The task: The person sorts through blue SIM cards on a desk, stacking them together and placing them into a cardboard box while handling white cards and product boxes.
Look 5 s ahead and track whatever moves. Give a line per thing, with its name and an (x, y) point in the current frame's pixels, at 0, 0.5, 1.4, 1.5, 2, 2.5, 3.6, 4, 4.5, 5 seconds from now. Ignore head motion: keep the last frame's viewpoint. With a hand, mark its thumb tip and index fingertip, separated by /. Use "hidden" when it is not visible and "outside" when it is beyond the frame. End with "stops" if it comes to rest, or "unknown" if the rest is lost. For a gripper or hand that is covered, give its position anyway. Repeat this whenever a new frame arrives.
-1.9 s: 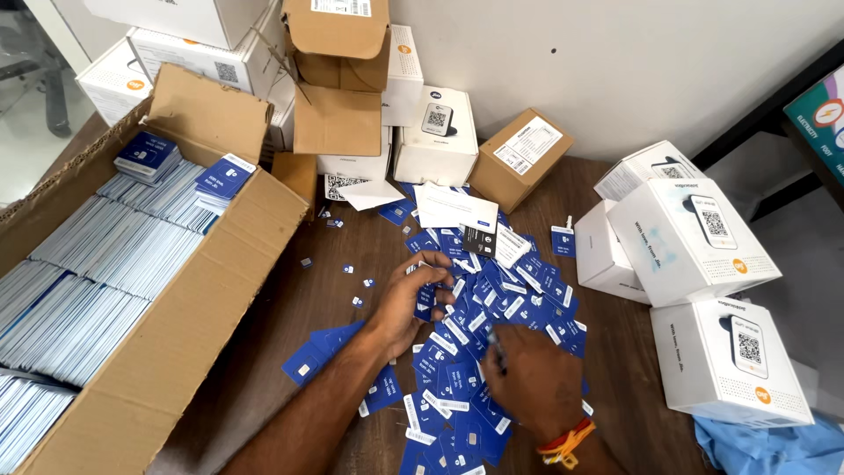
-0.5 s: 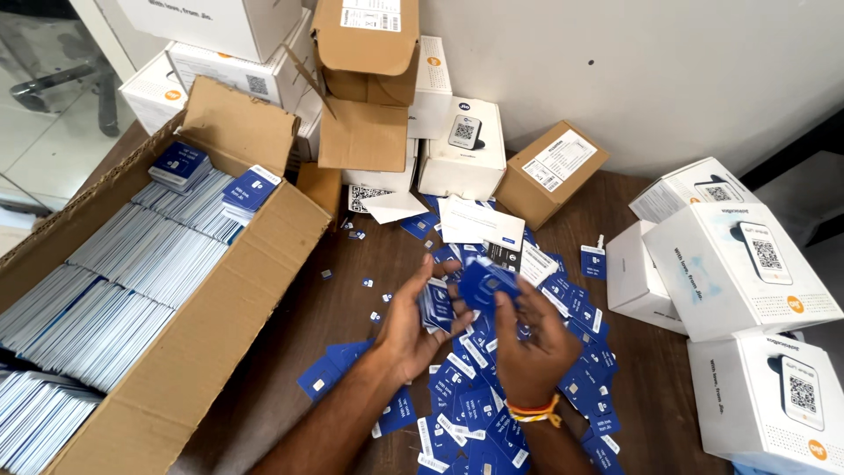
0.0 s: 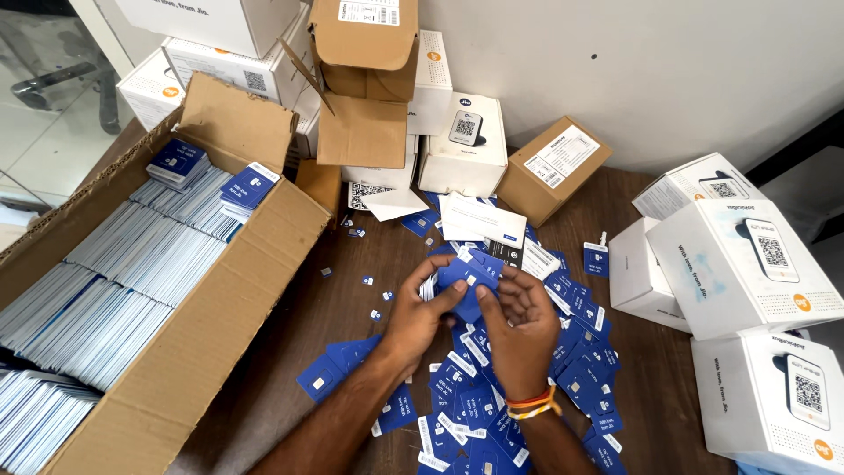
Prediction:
stack of blue SIM cards: (435, 289) (447, 303) (456, 319) (458, 319) (445, 314) (428, 304) (400, 274) (397, 270) (399, 269) (415, 273)
pair of blue SIM cards: hidden hidden hidden hidden hidden hidden hidden hidden (493, 242) (465, 266)
left hand: (465, 282)/(465, 267) (435, 267)/(451, 254) (449, 270)/(478, 272) (440, 264)/(479, 273) (444, 277)/(463, 259) (427, 268)/(434, 253) (416, 247)/(423, 248) (417, 247)/(424, 248) (422, 248)/(427, 246) (449, 270)/(450, 269)
right hand: (481, 292)/(499, 269) (446, 309)/(455, 288) (439, 356)/(506, 247) (436, 358)/(502, 249) (435, 352)/(462, 287) (450, 334)/(455, 331) (453, 287)/(476, 252) (491, 267)/(492, 259) (511, 241)/(507, 230) (479, 290)/(478, 276)

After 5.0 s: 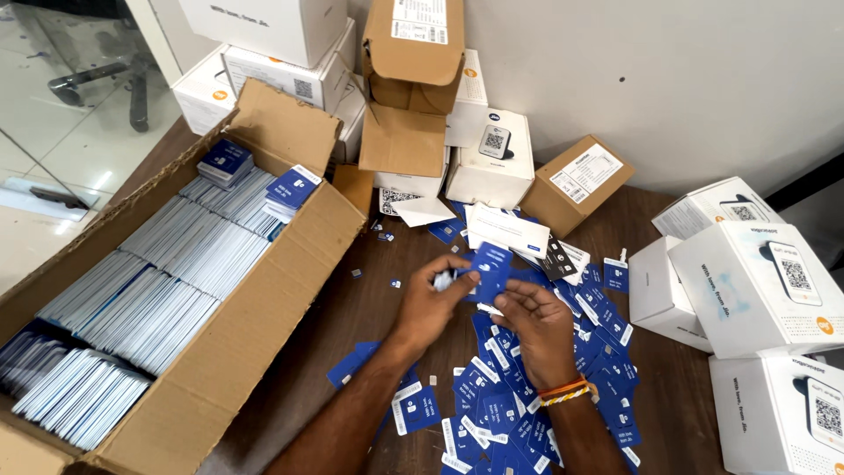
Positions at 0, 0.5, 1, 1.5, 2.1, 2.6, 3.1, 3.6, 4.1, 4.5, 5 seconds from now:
stack of blue SIM cards: (442, 280) (453, 292) (450, 286) (450, 287) (459, 295) (464, 321) (454, 320) (415, 267) (411, 269) (390, 350) (390, 339)
pair of blue SIM cards: (489, 274) (497, 296) (489, 295) (487, 296) (490, 284) (473, 319) hidden hidden hidden hidden hidden
few blue SIM cards: hidden hidden hidden hidden hidden hidden hidden (477, 370) (428, 397) (439, 359) (466, 326)
left hand: (475, 278)/(476, 277) (486, 297)/(484, 293) (482, 288)/(481, 289) (482, 286)/(482, 285) (488, 289)/(489, 291) (469, 268)/(502, 288) (469, 266)/(480, 291) (426, 241)/(428, 235) (438, 251)/(436, 247) (398, 382)/(400, 327) (412, 349)/(399, 335)
right hand: (502, 299)/(501, 285) (506, 300)/(527, 257) (502, 299)/(515, 265) (505, 294)/(501, 280) (504, 296)/(505, 285) (487, 310)/(490, 295) (439, 389)/(485, 275) (430, 390)/(442, 353) (415, 432)/(425, 383) (430, 370)/(441, 338) (475, 315)/(463, 298)

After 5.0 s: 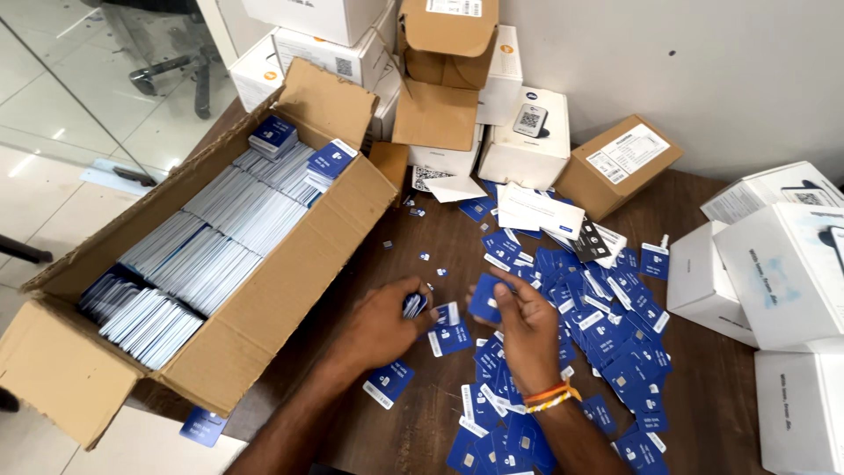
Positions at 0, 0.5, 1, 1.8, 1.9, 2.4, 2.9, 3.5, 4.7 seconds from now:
stack of blue SIM cards: (415, 306) (438, 312) (451, 293) (482, 295) (482, 295) (487, 301) (473, 282) (466, 282) (452, 282)
few blue SIM cards: (489, 298) (513, 283) (504, 286) hidden hidden hidden hidden hidden hidden
fanned bunch of blue SIM cards: hidden hidden hidden hidden hidden hidden hidden (510, 361) (505, 296)
left hand: (436, 317)/(424, 303) (468, 328)/(447, 307) (479, 307)/(465, 299) (503, 269)/(518, 262) (500, 267)/(519, 255) (496, 277)/(519, 256) (476, 260)/(479, 221) (481, 267)/(481, 223) (475, 251)/(479, 256)
right hand: (498, 287)/(487, 271) (516, 283)/(520, 260) (510, 284)/(511, 262) (498, 297)/(499, 260) (494, 293)/(497, 260) (503, 287)/(550, 234) (504, 392)/(510, 333) (496, 398)/(500, 343) (507, 296)/(512, 276)

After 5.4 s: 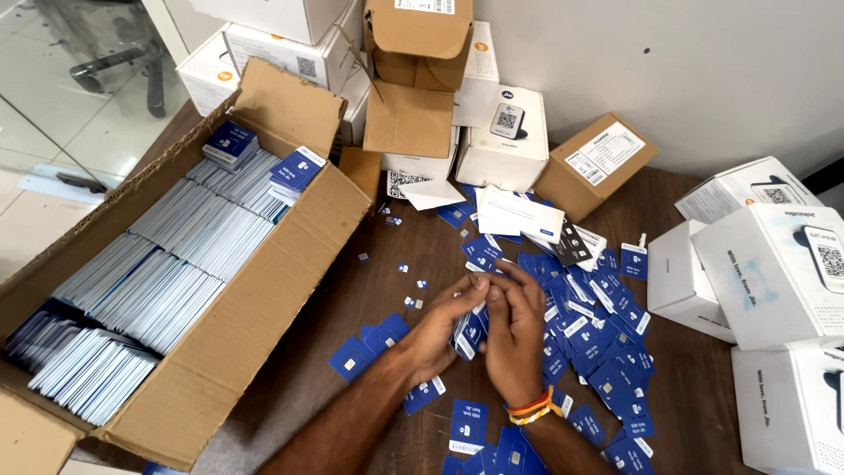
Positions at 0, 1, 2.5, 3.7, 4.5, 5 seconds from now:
stack of blue SIM cards: (470, 327) (469, 315) (466, 319) (479, 316) (439, 310) (244, 194)
left hand: (480, 280)/(498, 287) (473, 288)/(492, 275) (478, 310)/(489, 276) (504, 331)/(510, 308) (430, 333)/(406, 278) (225, 195)/(228, 184)
right hand: (492, 292)/(483, 276) (455, 353)/(487, 263) (448, 371)/(506, 256) (447, 359)/(512, 247) (422, 320)/(489, 234) (319, 219)/(378, 150)

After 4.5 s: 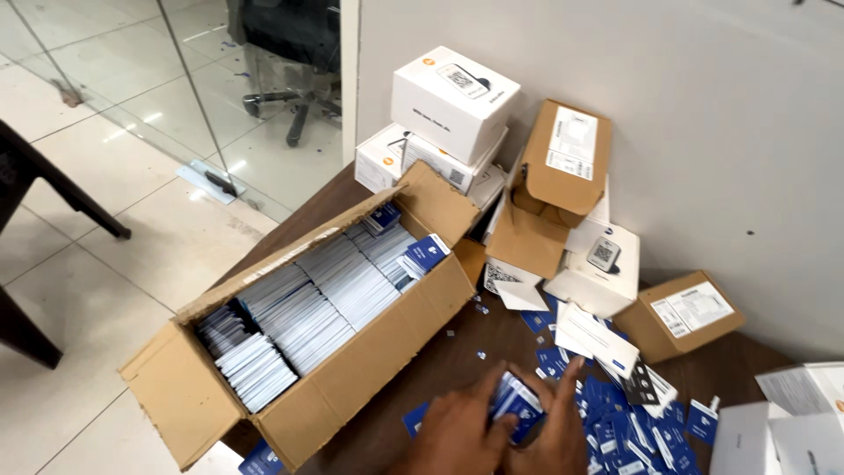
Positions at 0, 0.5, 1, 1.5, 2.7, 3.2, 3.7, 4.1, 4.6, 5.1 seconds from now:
stack of blue SIM cards: (517, 404) (383, 255) (403, 242) (409, 242) (409, 235) stops
left hand: (509, 423)/(496, 366) (376, 256)/(375, 244) (398, 238)/(386, 229) (406, 231)/(397, 239) (400, 253)/(393, 214) (378, 248)/(372, 225) (383, 245)/(381, 226) (403, 262)/(394, 226) (405, 262)/(409, 240) (403, 262)/(408, 232)
right hand: (499, 407)/(579, 355) (446, 299)/(503, 258) (456, 298)/(480, 261) (452, 300)/(466, 262) stops

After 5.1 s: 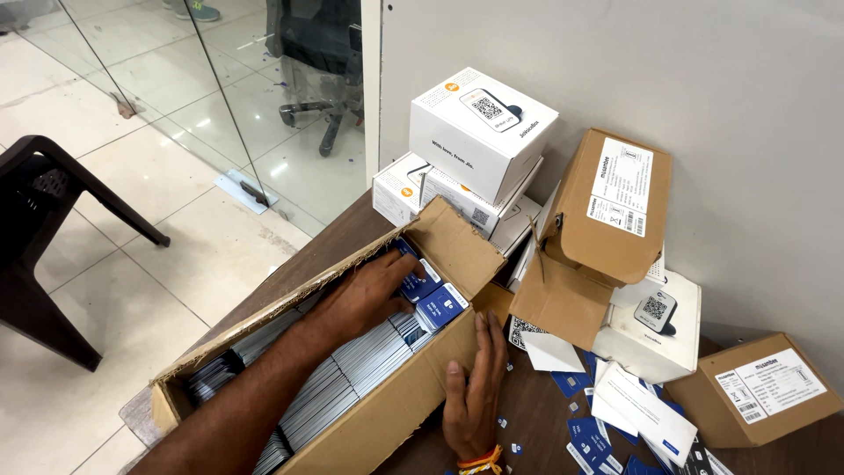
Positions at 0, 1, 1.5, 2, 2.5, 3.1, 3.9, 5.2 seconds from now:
loose blue SIM cards: hidden outside outside outside outside outside (537, 474) outside
left hand: (412, 313)/(419, 279) outside outside outside outside outside outside/(521, 454) outside/(499, 442)
right hand: (458, 361)/(482, 318) (532, 399)/(535, 382) outside outside outside outside/(530, 448) (550, 457)/(550, 438) outside/(523, 474)

